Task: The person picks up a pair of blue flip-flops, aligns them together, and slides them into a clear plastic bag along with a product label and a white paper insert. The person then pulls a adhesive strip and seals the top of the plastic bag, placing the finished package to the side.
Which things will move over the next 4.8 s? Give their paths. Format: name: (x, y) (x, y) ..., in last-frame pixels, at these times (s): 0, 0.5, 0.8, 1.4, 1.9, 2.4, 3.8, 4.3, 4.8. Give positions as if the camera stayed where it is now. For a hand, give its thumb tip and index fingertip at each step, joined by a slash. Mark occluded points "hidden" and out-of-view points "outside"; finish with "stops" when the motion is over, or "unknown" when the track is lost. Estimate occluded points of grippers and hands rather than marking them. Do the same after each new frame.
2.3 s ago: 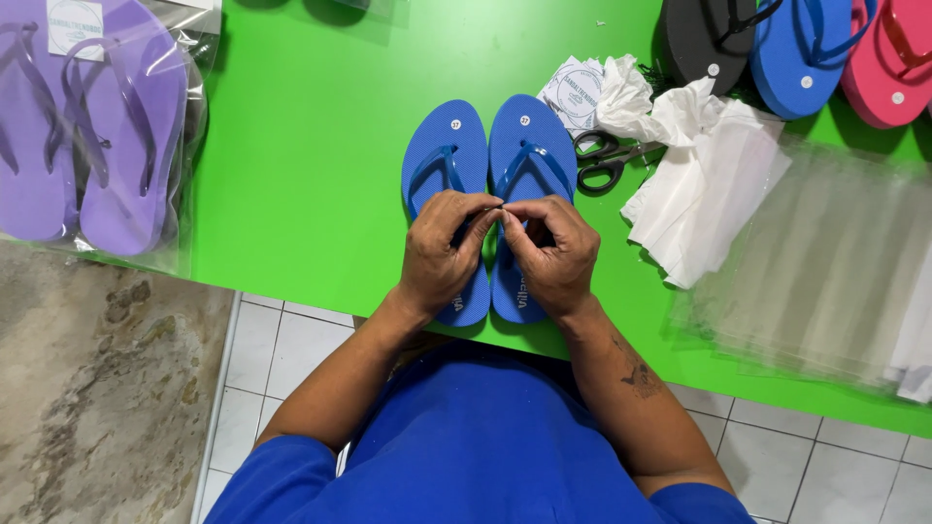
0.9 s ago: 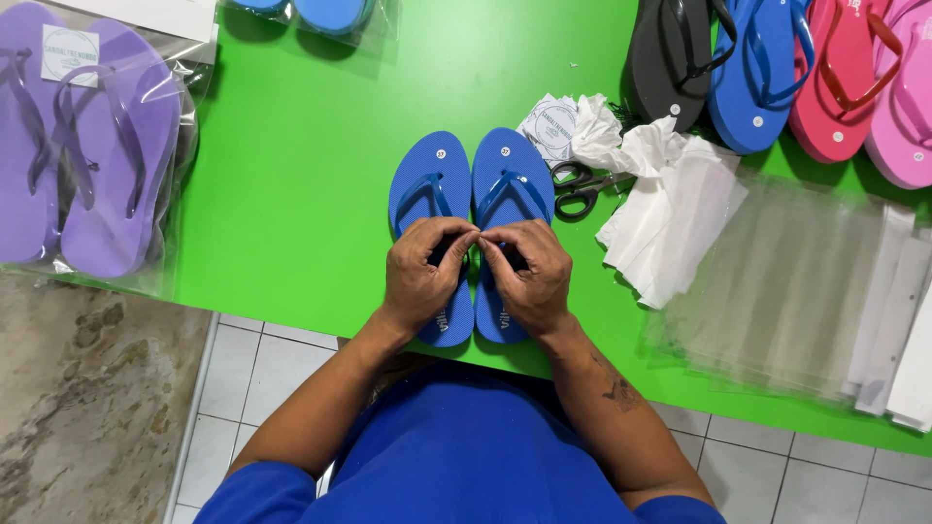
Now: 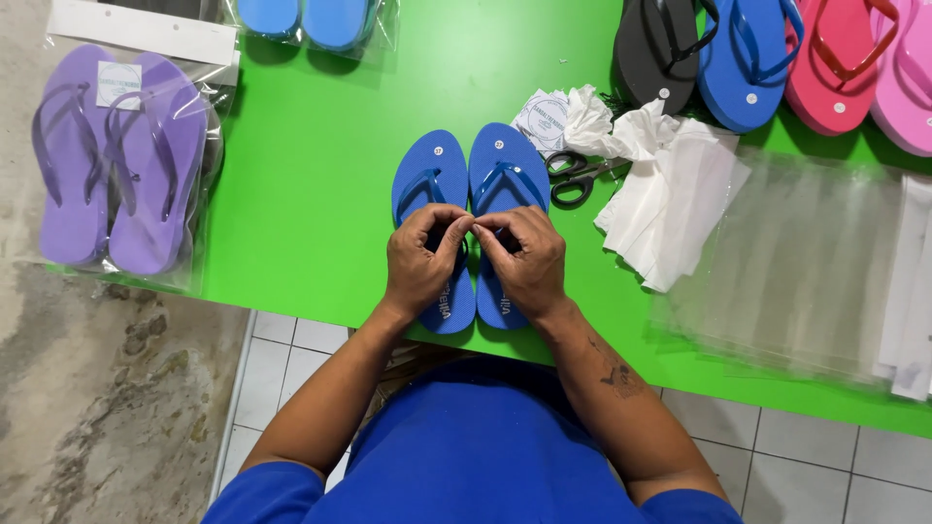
pair of blue flip-flops: (476, 207) (476, 207) (476, 207) (476, 207) (476, 207) (475, 216) (468, 86) stops
left hand: (468, 217)/(468, 220) (472, 217)/(470, 222) (474, 218)/(470, 224) (466, 215)/(465, 207) (464, 229)/(432, 225) (474, 220)/(451, 226) (462, 83)/(443, 95) (492, 91)/(451, 54) (485, 272)/(468, 239)
right hand: (472, 221)/(474, 221) (479, 222)/(480, 224) (480, 220)/(479, 222) (474, 225)/(479, 217) (535, 276)/(544, 258) (527, 282)/(532, 269) (536, 284)/(534, 282) (538, 284)/(537, 282) (689, 258)/(736, 248)

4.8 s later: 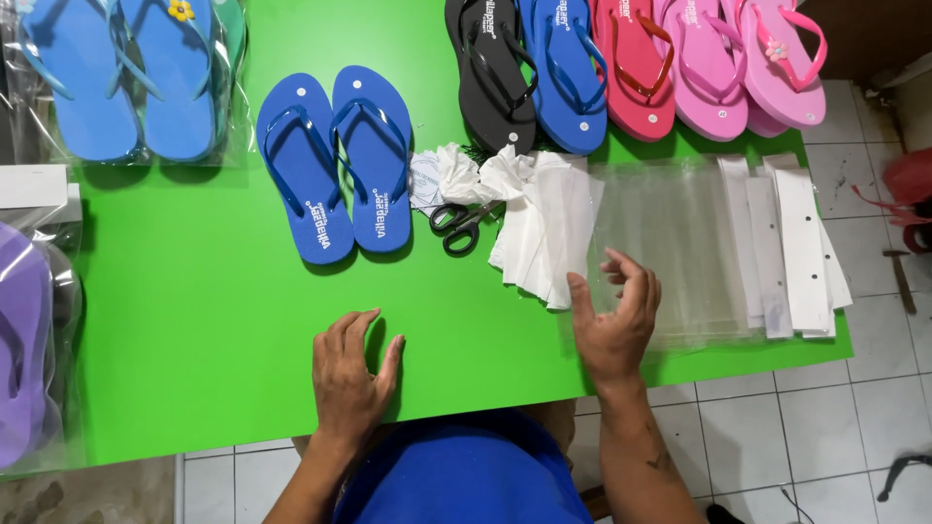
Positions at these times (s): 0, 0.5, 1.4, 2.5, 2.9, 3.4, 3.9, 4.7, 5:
clear plastic bag with white header: (684, 250) (684, 250) (684, 250) (678, 251) (679, 252) (566, 293) (548, 293) (388, 312) (322, 317)
left hand: (399, 341)/(373, 314) (399, 333)/(382, 312) (392, 337)/(383, 328) (386, 338)/(378, 333) (388, 337)/(381, 332) (415, 336)/(436, 321) (449, 354)/(446, 336) (283, 351)/(245, 337) (407, 324)/(373, 294)
right hand: (571, 281)/(605, 263) (608, 267)/(606, 265) (593, 274)/(635, 262) (600, 277)/(620, 276) (626, 277)/(627, 277) (568, 301)/(572, 295) (610, 289)/(656, 284) (477, 319)/(485, 317) (420, 328)/(430, 317)

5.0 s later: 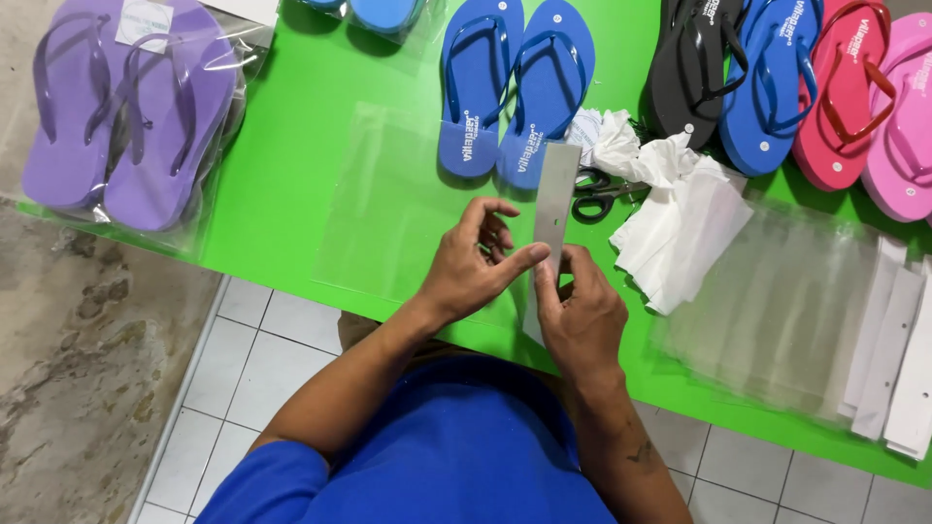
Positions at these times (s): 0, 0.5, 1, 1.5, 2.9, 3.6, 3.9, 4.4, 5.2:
clear plastic bag with white header: (441, 221) (422, 221) (427, 221) (428, 223) (444, 228) (445, 225) (431, 225) stops
left hand: (541, 253)/(513, 214) (539, 238)/(518, 208) (541, 236)/(528, 219) (545, 242)/(530, 225) (537, 237)/(528, 217) (545, 272)/(549, 250) (544, 254)/(542, 234) (437, 232)/(396, 171) (391, 196)/(359, 148)
right hand: (543, 264)/(555, 258) (522, 275)/(539, 248) (516, 269)/(552, 237) (526, 272)/(557, 240) (520, 323)/(527, 306) (548, 305)/(582, 290) (546, 304)/(586, 285) (521, 305)/(573, 268) (479, 299)/(518, 250)

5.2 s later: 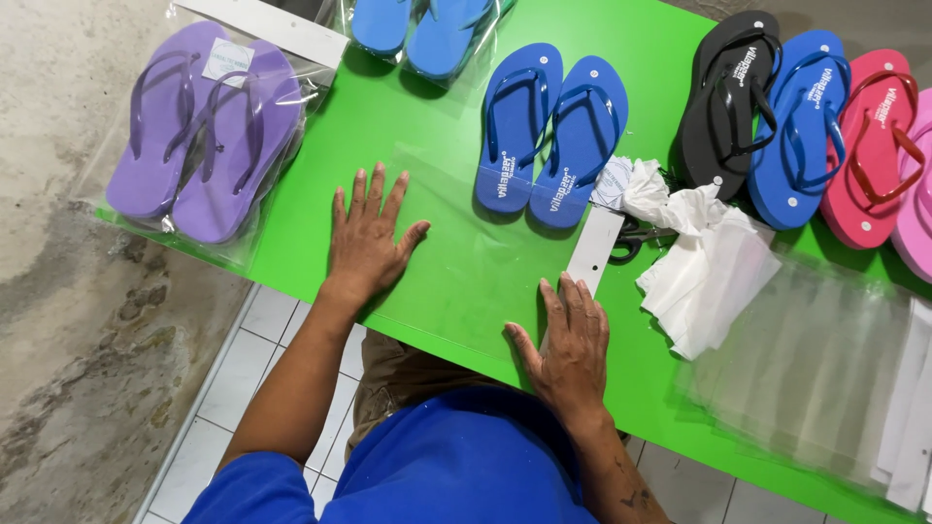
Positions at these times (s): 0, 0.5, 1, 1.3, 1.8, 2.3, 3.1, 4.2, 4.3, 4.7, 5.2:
pair of blue flip-flops: (550, 135) (550, 135) (550, 135) (553, 129) (563, 123) (620, 60) (696, 172) (679, 204) (671, 201) (628, 281) (595, 269)
left hand: (431, 224)/(404, 178) (492, 153)/(461, 117) (521, 141)/(478, 143) (515, 143)/(482, 142) (522, 151)/(496, 131) (529, 130)/(516, 86) (596, 197)/(568, 145) (628, 274)/(603, 263) (615, 277)/(591, 266) (552, 312)/(542, 291) (519, 262)/(498, 236)
right hand: (507, 328)/(548, 283) (543, 319)/(589, 289) (587, 252)/(619, 232) (574, 184)/(611, 168) (583, 163)/(602, 160) (647, 148)/(653, 145) (670, 224)/(710, 201) (668, 254)/(695, 239) (705, 268)/(704, 237) (766, 243)/(747, 225) (699, 244)/(692, 260)

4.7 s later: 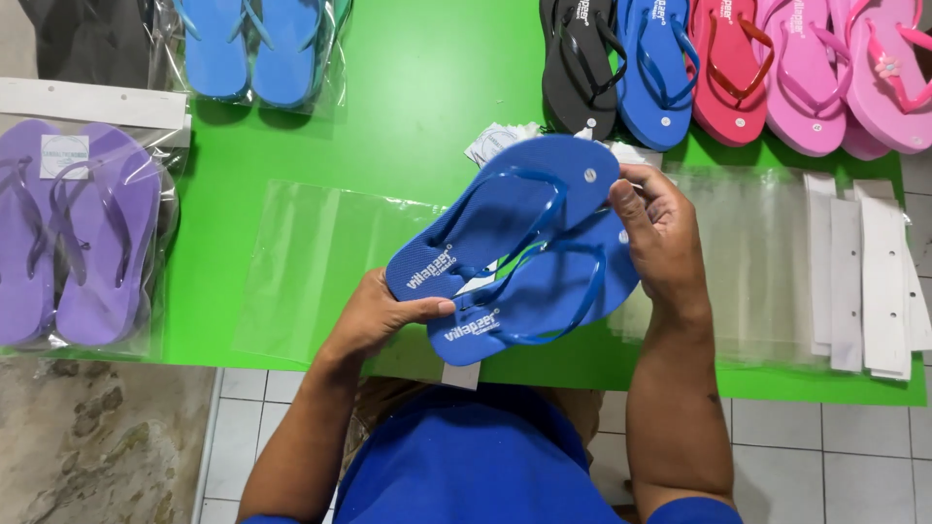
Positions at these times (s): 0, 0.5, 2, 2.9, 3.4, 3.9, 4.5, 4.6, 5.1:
pair of blue flip-flops: (524, 252) (497, 248) (520, 307) (659, 334) (575, 340) (578, 329) (510, 317) (505, 315) (485, 309)
left hand: (460, 305)/(448, 287) (418, 266)/(396, 244) (445, 276)/(441, 292) (479, 317)/(461, 268) (462, 320)/(455, 273) (443, 324)/(458, 261) (489, 314)/(502, 249) (490, 310)/(505, 248) (469, 299)/(475, 237)
right hand: (621, 181)/(607, 167) (576, 197)/(578, 213) (599, 272)/(599, 279) (744, 347)/(748, 323) (659, 316)/(660, 316) (656, 308)/(664, 314) (585, 307)/(579, 304) (567, 311)/(562, 312) (549, 302)/(529, 321)

